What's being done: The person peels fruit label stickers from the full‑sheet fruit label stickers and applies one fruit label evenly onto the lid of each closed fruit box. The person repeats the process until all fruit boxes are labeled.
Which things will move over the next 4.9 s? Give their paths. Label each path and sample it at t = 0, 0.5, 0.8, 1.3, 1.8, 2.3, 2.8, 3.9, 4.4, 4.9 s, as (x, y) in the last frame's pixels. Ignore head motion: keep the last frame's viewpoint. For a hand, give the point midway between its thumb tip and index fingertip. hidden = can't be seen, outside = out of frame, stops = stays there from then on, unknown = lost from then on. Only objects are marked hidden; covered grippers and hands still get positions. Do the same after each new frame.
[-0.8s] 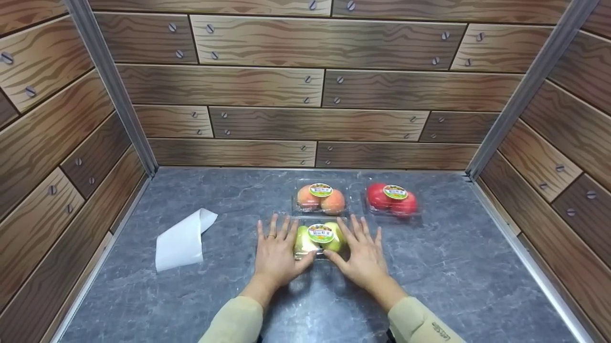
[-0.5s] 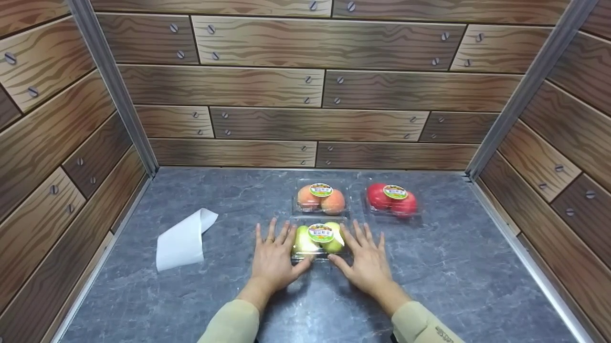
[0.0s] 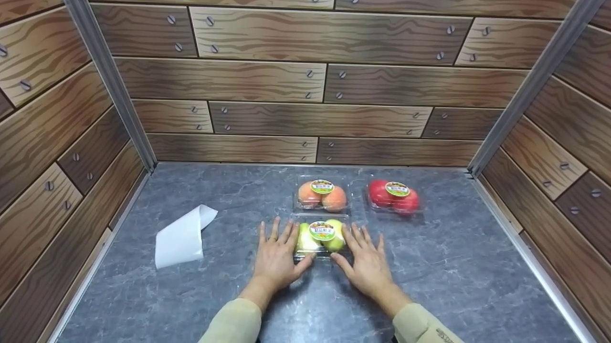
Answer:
clear plastic box of green fruit: (320, 237) (320, 237) (318, 240) (300, 243) (282, 241) (268, 235) (259, 227) (256, 214) (257, 210) (256, 203)
left hand: (315, 241) (316, 241) (313, 243) (295, 247) (277, 245) (262, 239) (255, 230) (253, 217) (252, 213) (252, 206)
right hand: (346, 243) (346, 243) (344, 245) (326, 247) (309, 244) (294, 237) (286, 228) (282, 216) (281, 211) (280, 205)

